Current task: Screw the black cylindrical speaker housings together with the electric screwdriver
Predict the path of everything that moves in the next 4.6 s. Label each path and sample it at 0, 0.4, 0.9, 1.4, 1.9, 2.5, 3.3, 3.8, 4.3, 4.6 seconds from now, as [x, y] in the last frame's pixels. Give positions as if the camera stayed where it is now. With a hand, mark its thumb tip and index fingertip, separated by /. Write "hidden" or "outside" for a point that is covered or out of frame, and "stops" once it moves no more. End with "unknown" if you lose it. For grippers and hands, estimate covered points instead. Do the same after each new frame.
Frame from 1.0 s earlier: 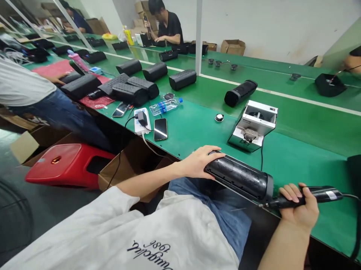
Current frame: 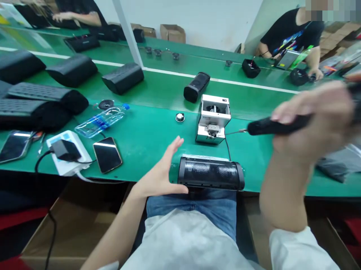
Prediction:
black cylindrical speaker housing: [210, 173] [208, 172] [205, 171] [203, 171] [202, 168] [204, 170] [208, 168] stops
black electric screwdriver: [307, 120] [269, 69] [236, 113] [198, 117] [185, 102] [188, 101] [254, 79] [240, 96] [223, 116] [213, 120]
left hand: [193, 189]/[180, 135] [194, 190]/[188, 150] [195, 192]/[190, 152] [195, 193]/[189, 152] [195, 192]/[190, 155] stops
right hand: [344, 81]/outside [236, 67]/[250, 73] [232, 86]/[246, 76] [187, 88]/[199, 85] [166, 115]/[175, 112] [168, 118]/[172, 110] [237, 69]/[249, 72] unknown

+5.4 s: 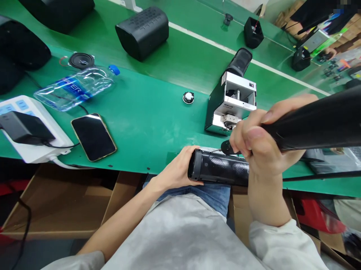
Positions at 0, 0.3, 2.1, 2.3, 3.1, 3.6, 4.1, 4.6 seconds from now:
black electric screwdriver: [293, 129] hidden [357, 143] outside outside outside outside outside

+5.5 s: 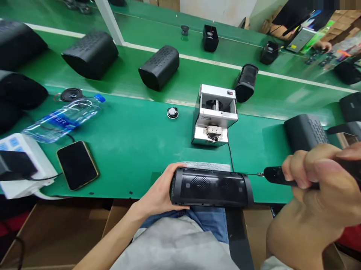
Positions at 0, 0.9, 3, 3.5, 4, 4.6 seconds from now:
black cylindrical speaker housing: [212, 188] [210, 187] [206, 196] [206, 196] [211, 189] [212, 190]
black electric screwdriver: [324, 171] hidden hidden hidden hidden [331, 118]
left hand: [191, 207]/[186, 166] [190, 203]/[184, 163] [194, 207]/[182, 165] [193, 205]/[183, 167] [191, 203]/[179, 162] [191, 202]/[181, 162]

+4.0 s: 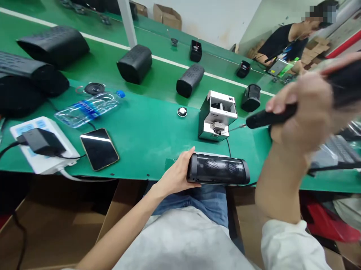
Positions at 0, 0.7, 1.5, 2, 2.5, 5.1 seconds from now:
black electric screwdriver: [310, 101] [288, 99] [285, 151] [283, 192] hidden hidden
right hand: [297, 61]/[311, 71] [273, 80]/[286, 87] unknown

